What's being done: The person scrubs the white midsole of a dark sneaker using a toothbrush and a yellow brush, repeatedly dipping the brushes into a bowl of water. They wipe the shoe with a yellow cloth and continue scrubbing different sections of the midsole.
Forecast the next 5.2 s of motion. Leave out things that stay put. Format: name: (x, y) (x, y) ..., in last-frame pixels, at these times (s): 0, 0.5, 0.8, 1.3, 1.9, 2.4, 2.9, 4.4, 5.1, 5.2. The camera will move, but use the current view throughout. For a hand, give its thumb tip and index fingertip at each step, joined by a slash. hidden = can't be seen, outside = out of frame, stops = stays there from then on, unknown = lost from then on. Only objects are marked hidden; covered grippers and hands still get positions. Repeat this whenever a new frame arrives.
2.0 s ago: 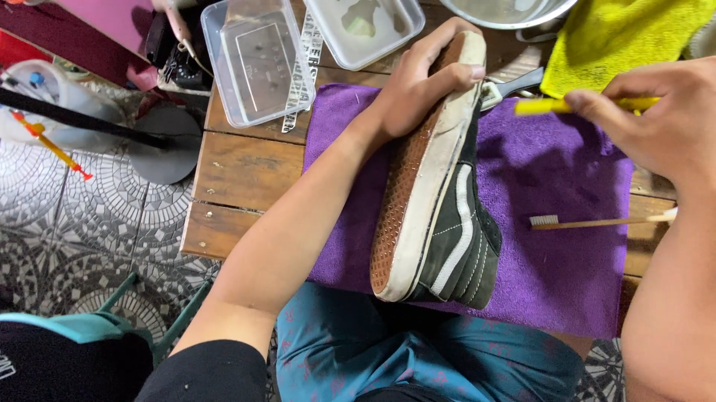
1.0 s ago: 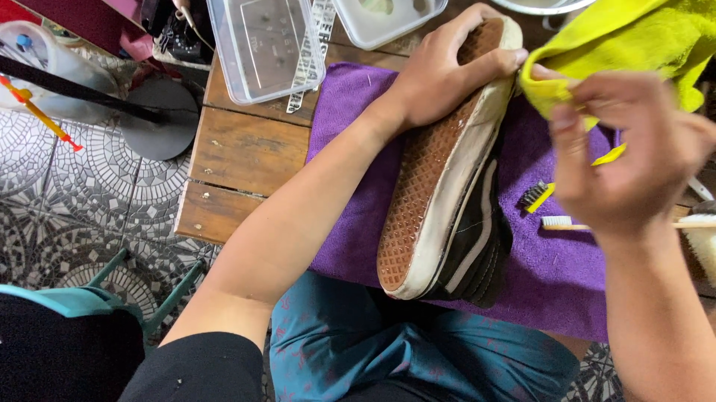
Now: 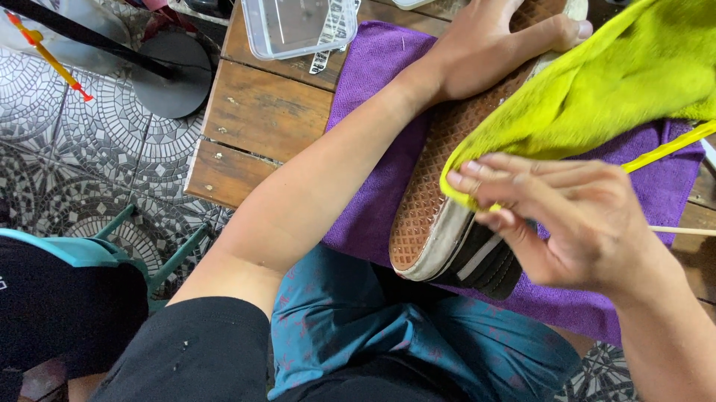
dark high-top sneaker: (459, 212) (456, 153) (461, 152) (482, 165) (479, 154) (478, 150) (485, 151) (484, 155) (459, 164) (459, 165)
yellow cloth: (599, 89) (580, 128) (582, 140) (623, 118) (594, 136) (581, 142) (613, 131) (691, 81) outside outside
left hand: (583, 26)/(549, 27) (583, 25)/(545, 35) (579, 25)/(536, 33) (574, 22)/(554, 23) (573, 26)/(540, 36) (576, 27)/(552, 41) (570, 24)/(533, 33) (578, 18)/(569, 4) (496, 7)/outside (497, 8)/outside
right hand: (486, 203)/(470, 193) (462, 262)/(446, 241) (455, 310)/(430, 296) (614, 37)/(594, 14) (518, 245)/(482, 239) (431, 307)/(409, 274) (456, 333)/(451, 239) outside outside outside

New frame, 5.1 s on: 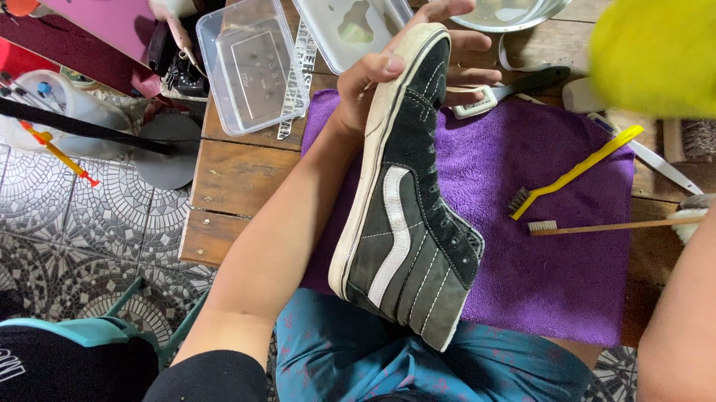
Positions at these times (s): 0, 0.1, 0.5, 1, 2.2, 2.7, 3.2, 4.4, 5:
dark high-top sneaker: (407, 195) (408, 196) (421, 197) (441, 210) (428, 223) (432, 219) (422, 227) (428, 216) (430, 215)
yellow brush: (576, 172) (576, 172) (576, 172) (576, 172) (599, 161) (564, 160) stops
wooden toothbrush: (613, 227) (613, 227) (613, 227) (613, 227) (613, 227) (606, 223) (654, 38) outside outside
yellow cloth: (658, 58) (676, 46) (636, 48) outside stops
left hand: (401, 72)/(470, 8) (402, 72)/(470, 8) (433, 74)/(477, 43) (464, 160)/(516, 74) (450, 170)/(509, 93) (464, 180)/(521, 95) (451, 191)/(509, 104) (449, 196)/(513, 90) (450, 196)/(513, 91)
right hand: (660, 82)/(667, 57) (668, 79)/(680, 46) (654, 81)/(658, 24) (697, 78)/(701, 23) (602, 174)/(592, 161) (609, 233)/(606, 201) (692, 78)/(690, 50) outside (572, 1)/outside

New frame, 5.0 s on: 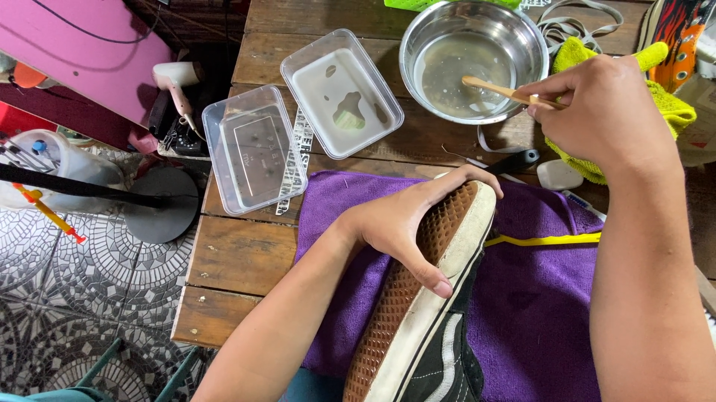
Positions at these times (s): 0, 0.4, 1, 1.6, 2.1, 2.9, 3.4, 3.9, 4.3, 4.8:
wooden toothbrush: (509, 93) (515, 88) (522, 89) (523, 90) (543, 89) (552, 106) (592, 116) (510, 235) (516, 218) (484, 261)
right hand: (537, 104)/(521, 92) (536, 104)/(523, 93) (539, 105)/(527, 88) (546, 101)/(538, 87) (561, 97)/(552, 81) (587, 107)/(575, 99) (620, 112)/(612, 152) (524, 223)/(523, 207) (530, 213)/(529, 205) (517, 242)/(520, 232)

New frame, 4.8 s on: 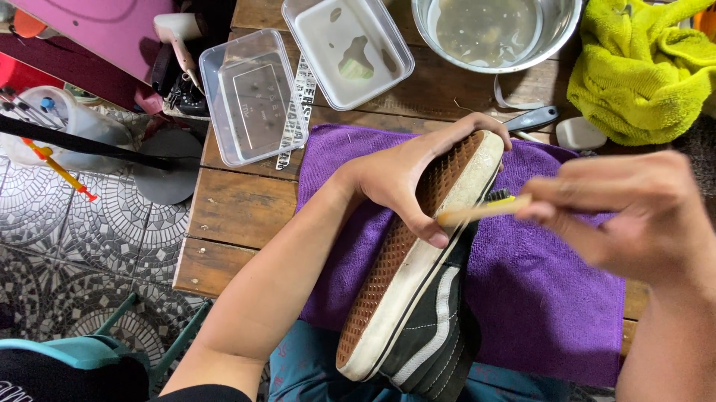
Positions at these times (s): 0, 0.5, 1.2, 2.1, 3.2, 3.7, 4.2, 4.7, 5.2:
wooden toothbrush: (492, 209) (491, 209) (511, 182) (539, 140) (513, 173) (480, 211) (482, 221) (501, 186) (539, 141)
left hand: (448, 248)/(506, 148) (443, 249)/(507, 146) (443, 248)/(506, 145) (439, 240)/(503, 142) (438, 241)/(500, 143) (431, 250)/(502, 146) (436, 247)/(501, 148) (435, 241)/(500, 141) (435, 240)/(496, 125)
right hand: (529, 197)/(533, 186) (527, 192)/(531, 186) (527, 184)/(530, 180) (546, 158)/(554, 145) (525, 186)/(529, 174) (511, 208)/(514, 196) (520, 208)/(519, 197) (531, 174)/(535, 167) (549, 152)/(554, 143)

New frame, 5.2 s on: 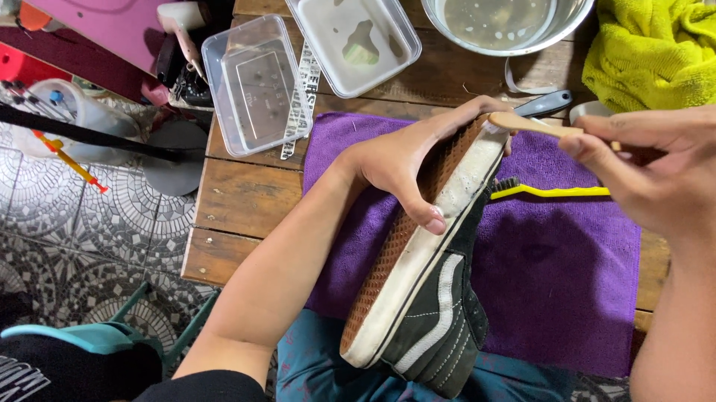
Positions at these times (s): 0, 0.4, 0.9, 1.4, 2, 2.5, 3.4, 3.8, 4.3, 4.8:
yellow brush: (554, 192) (554, 192) (554, 192) (554, 192) (554, 192) (554, 192) (554, 192) (549, 202) (600, 85) (530, 14)
wooden toothbrush: (550, 130) (516, 169) (529, 157) (532, 163) (526, 162) (512, 185) (580, 235) (568, 247) stops
left hand: (441, 232)/(505, 114) (444, 234)/(511, 133) (442, 231)/(519, 95) (443, 233)/(519, 87) (441, 236)/(522, 102) (444, 240)/(523, 104) (443, 238)/(508, 87) (444, 238)/(511, 88) (449, 233)/(508, 101) (454, 236)/(514, 96)
right hand: (561, 142)/(566, 131) (542, 166)/(546, 153) (551, 151)/(558, 141) (554, 164)/(558, 148) (542, 173)/(543, 163) (531, 184)/(537, 167) (589, 243)/(572, 233) (557, 210)/(566, 194) (617, 87)/(617, 105) (563, 12)/(562, 19)

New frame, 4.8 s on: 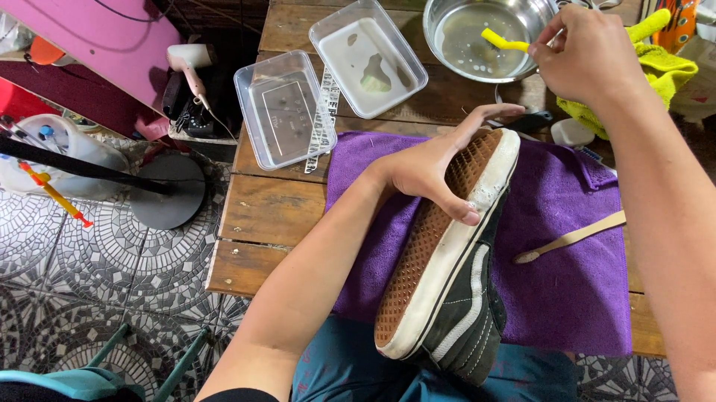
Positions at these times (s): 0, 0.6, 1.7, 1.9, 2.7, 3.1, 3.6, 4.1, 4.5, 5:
dark high-top sneaker: (450, 257) (450, 254) (455, 243) (451, 246) (450, 251) (447, 252) (447, 253) (452, 243) stops
yellow brush: (524, 47) (571, 53) (540, 131) (525, 147) (520, 119) (505, 143) (504, 146) (532, 116) (512, 139) (509, 144)
left hand: (479, 223)/(519, 107) (485, 222)/(526, 110) (489, 223)/(526, 136) (484, 225)/(522, 136) (480, 229)/(517, 125) (475, 231)/(506, 116) (475, 232)/(512, 118) (472, 219)/(516, 120) (466, 221)/(513, 120) (464, 220)/(513, 117)
right hand: (540, 49)/(539, 55) (585, 49)/(602, 52) (570, 115)/(587, 161) (551, 131)/(560, 165) (522, 100)/(555, 131) (505, 99)/(544, 137) (509, 108)/(549, 139) (512, 98)/(559, 127) (491, 111)/(544, 140) (495, 110)/(550, 145)

